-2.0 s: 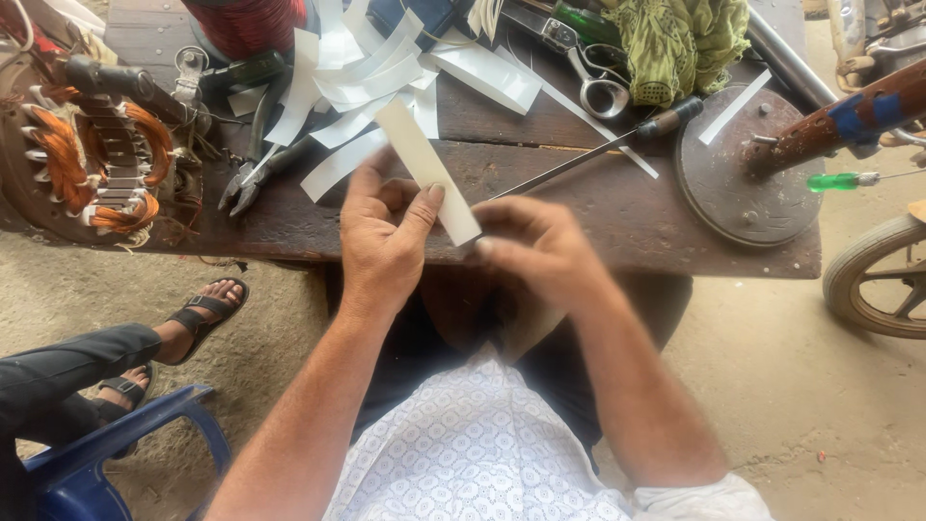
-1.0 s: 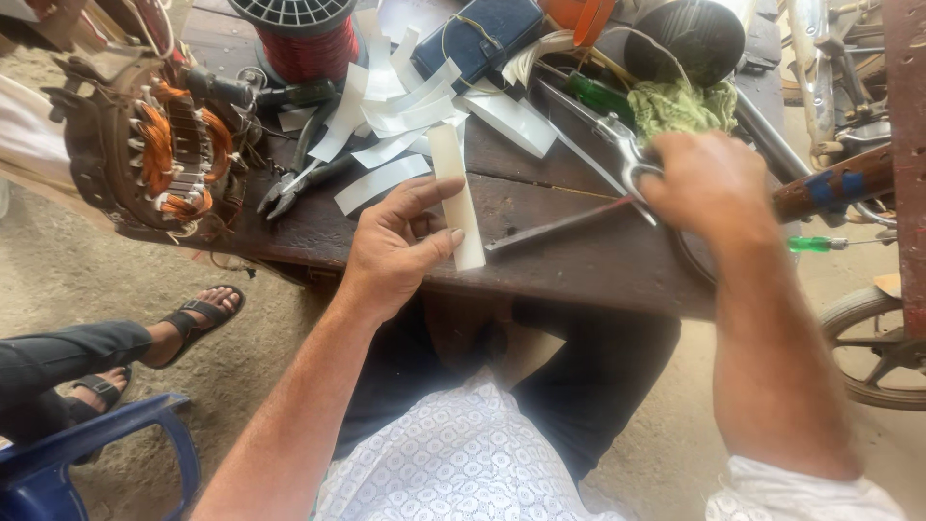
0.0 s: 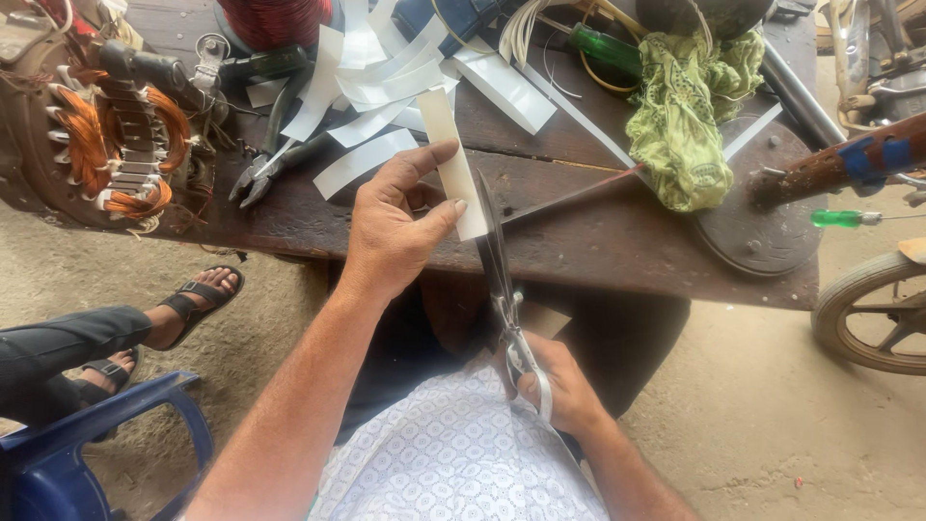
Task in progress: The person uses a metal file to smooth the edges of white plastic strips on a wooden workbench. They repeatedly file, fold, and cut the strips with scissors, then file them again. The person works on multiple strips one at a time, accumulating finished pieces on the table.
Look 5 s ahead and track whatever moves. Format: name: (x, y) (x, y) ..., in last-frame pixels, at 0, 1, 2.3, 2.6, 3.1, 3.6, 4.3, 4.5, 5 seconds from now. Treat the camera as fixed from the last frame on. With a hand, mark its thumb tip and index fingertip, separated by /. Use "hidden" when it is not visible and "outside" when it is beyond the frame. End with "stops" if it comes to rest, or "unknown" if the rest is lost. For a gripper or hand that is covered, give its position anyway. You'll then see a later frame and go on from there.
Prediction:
large metal scissors: (505, 297) (497, 303) (509, 307) (528, 297) (529, 285) (653, 137) (720, 174) stops
flat metal file with handle: (586, 194) (586, 194) (586, 194) (586, 194) (586, 194) (586, 194) (631, 196) (904, 143) (828, 180)
narrow white plastic strip: (453, 164) (451, 171) (482, 213) (496, 231) (499, 236) (460, 206) (461, 188) (466, 205) (534, 378)
left hand: (462, 208)/(454, 147) (459, 220)/(459, 163) (481, 261)/(486, 205) (489, 275)/(504, 225) (494, 279)/(507, 234) (432, 240)/(451, 175) (457, 212)/(451, 169) (462, 234)/(455, 186) (508, 368)/(513, 367)
right hand: (529, 382)/(507, 378) (511, 377)/(505, 383) (532, 391)/(497, 379) (525, 378)/(501, 361) (512, 352)/(502, 360) (628, 194)/(665, 193) (605, 182)/(600, 174) (725, 160)/(729, 163) (667, 199)/(670, 196)

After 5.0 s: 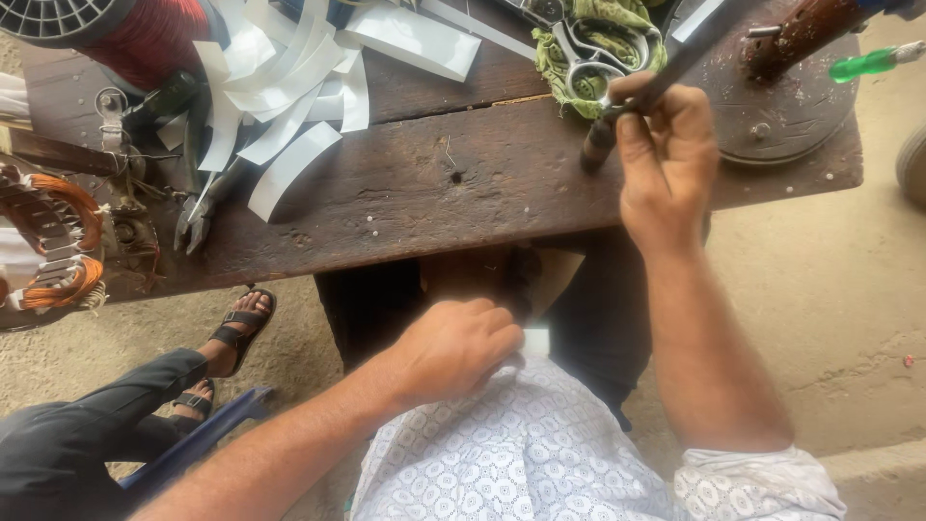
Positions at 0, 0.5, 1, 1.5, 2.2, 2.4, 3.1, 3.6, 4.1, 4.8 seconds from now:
flat metal file with handle: (663, 75) (622, 242) (646, 269) (564, 262) (551, 341) (571, 325) (658, 256) (643, 250) (569, 255) (516, 358)
narrow white plastic strip: (530, 344) (489, 226) (510, 250) (512, 249) (491, 206) (465, 176) (463, 145) stops
narrow white plastic strip: hidden hidden hidden hidden hidden (485, 190) (512, 214) (506, 238) (506, 238) (511, 227)
left hand: (501, 339)/(505, 338) (489, 229)/(469, 221) (507, 253)/(531, 236) (505, 247)/(530, 233) (479, 227)/(523, 145) (455, 176)/(479, 123) (513, 228)/(498, 211) (498, 246)/(523, 225) (499, 247)/(518, 228) (475, 242)/(495, 217)
right hand: (618, 111)/(619, 106) (652, 262)/(664, 263) (669, 291)/(707, 311) (577, 281)/(612, 302) (586, 339)/(600, 355) (612, 333)/(618, 347) (682, 272)/(699, 291) (681, 267)/(717, 280) (577, 274)/(614, 289) (556, 345)/(585, 351)

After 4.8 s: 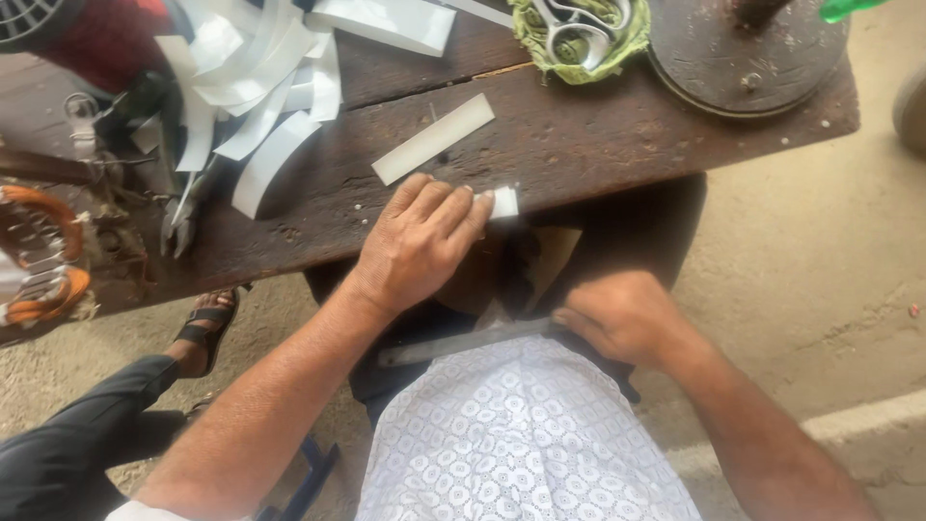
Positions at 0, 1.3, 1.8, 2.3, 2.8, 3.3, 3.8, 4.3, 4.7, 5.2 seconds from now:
flat metal file with handle: (514, 333) (633, 221) (629, 226) (514, 254) (493, 329) (592, 136) (584, 93) (572, 52) (567, 89) (540, 83)
narrow white plastic strip: (433, 139) (505, 202) (506, 218) (503, 222) (497, 205) (441, 197) (358, 197) (265, 197) stops
narrow white plastic strip: (499, 204) (328, 161) stops
wide white plastic strip: (383, 20) (383, 20) (383, 20) (383, 20) (383, 20) (383, 20) (383, 20) (406, 31) (424, 113) (435, 199)
left hand: (464, 224)/(480, 196) (504, 205)/(480, 201) (500, 224)/(516, 203) (497, 226)/(509, 207) (476, 205)/(488, 184) (415, 196)/(420, 198) (333, 159)/(295, 143) (369, 29)/(381, 35) (402, 81)/(420, 85) (419, 178)/(422, 166)
right hand: (557, 318)/(587, 320) (685, 223)/(715, 247) (680, 229)/(713, 238) (523, 252)/(564, 267) (536, 322)/(566, 321) (636, 166)/(636, 173) (589, 102)/(616, 107) (586, 67)/(619, 54) (590, 77)/(610, 62) (458, 203)/(438, 170)

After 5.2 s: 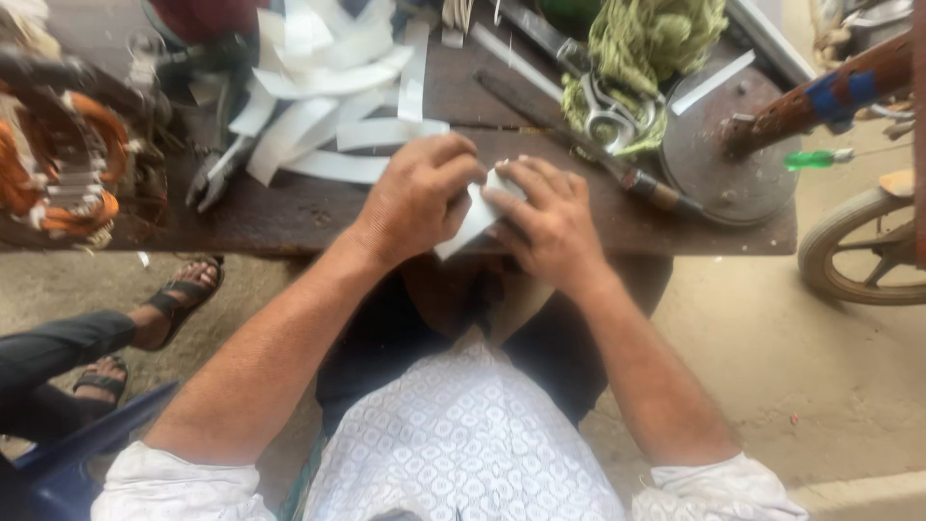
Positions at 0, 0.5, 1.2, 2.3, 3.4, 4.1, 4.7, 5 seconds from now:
wide white plastic strip: (477, 216) (492, 207) (489, 201) stops
left hand: (474, 193)/(482, 184) (472, 243)/(462, 212) (486, 244)/(477, 204) (435, 220)/(465, 188) (457, 216)/(460, 187) stops
right hand: (492, 225)/(487, 192) (515, 209)/(518, 191) (488, 187)/(494, 156) (481, 204)/(473, 176) (475, 187)/(465, 162) (477, 189)/(466, 165) (480, 212)/(484, 202) (501, 254)/(500, 250)

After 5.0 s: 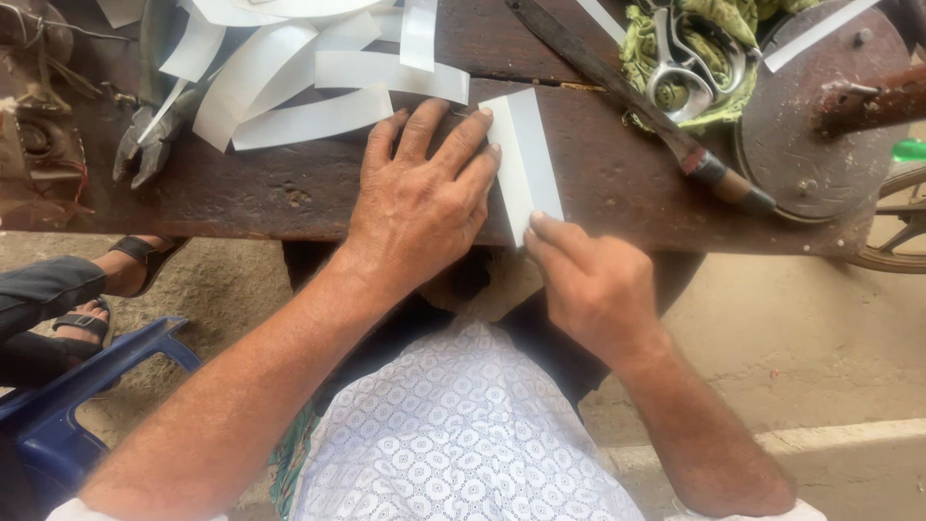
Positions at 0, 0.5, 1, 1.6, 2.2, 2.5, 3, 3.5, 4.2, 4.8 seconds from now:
flat metal file with handle: (644, 113) (632, 98) (681, 153) (682, 190) (679, 108) (705, 111) (701, 176) (717, 164) (684, 204) (743, 93)
wide white plastic strip: (522, 165) (519, 161) (533, 171) (522, 144) (526, 160) (529, 156) (534, 142) (529, 141) (526, 143) (533, 218)
left hand: (485, 183)/(488, 151) (520, 207)/(507, 145) (523, 220)/(505, 141) (518, 216)/(494, 138) (524, 218)/(496, 141) (523, 215)/(500, 106) (517, 167)/(521, 116) (508, 167)/(513, 116) (511, 165)/(514, 114) (494, 231)/(540, 203)
right hand: (532, 241)/(531, 235) (590, 123)/(589, 108) (558, 80)/(558, 68) (535, 188)/(535, 171) (521, 72)/(531, 65) (558, 65)/(563, 59) (562, 195)/(543, 179) (574, 187)/(567, 186) (556, 234)/(538, 234) (607, 29)/(608, 16)

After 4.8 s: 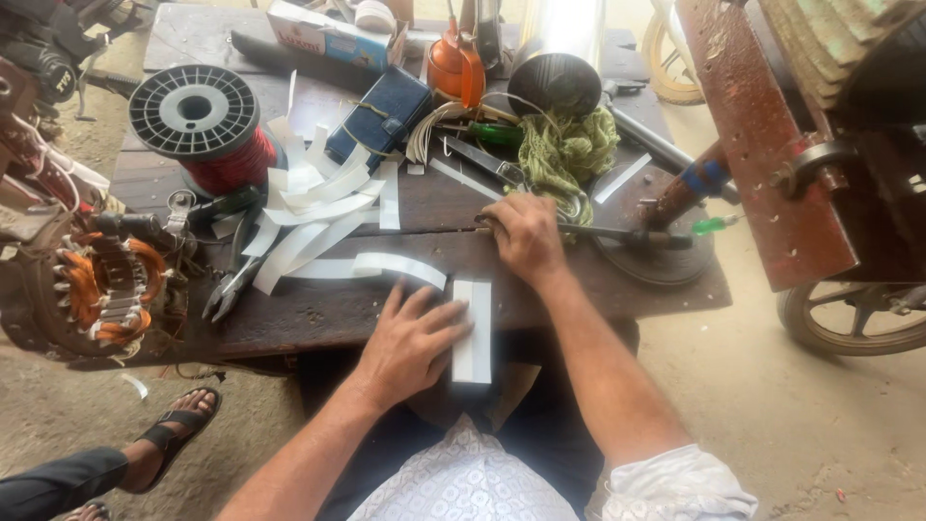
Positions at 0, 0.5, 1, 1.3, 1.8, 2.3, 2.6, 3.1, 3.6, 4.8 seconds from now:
flat metal file with handle: (586, 230) (573, 245) stops
wide white plastic strip: (472, 331) (465, 299) (470, 294) (459, 289) (450, 296) (452, 298) (452, 297) (450, 296) (450, 297) (454, 302)
left hand: (447, 347)/(473, 319) (460, 306)/(454, 281) (433, 294)/(409, 261) (458, 321)/(441, 284) (450, 322)/(442, 292) (436, 312)/(437, 281) (424, 310)/(439, 287) (420, 306)/(436, 287) (421, 307)/(436, 286) (426, 309)/(440, 299)
right hand: (488, 214)/(485, 208) (474, 316)/(475, 289) (477, 301)/(480, 262) (471, 275)/(466, 257) (447, 286)/(442, 266) (451, 285)/(442, 266) (446, 283)/(440, 262) (444, 284)/(438, 263) (443, 286)/(440, 265) (444, 289)/(440, 271)

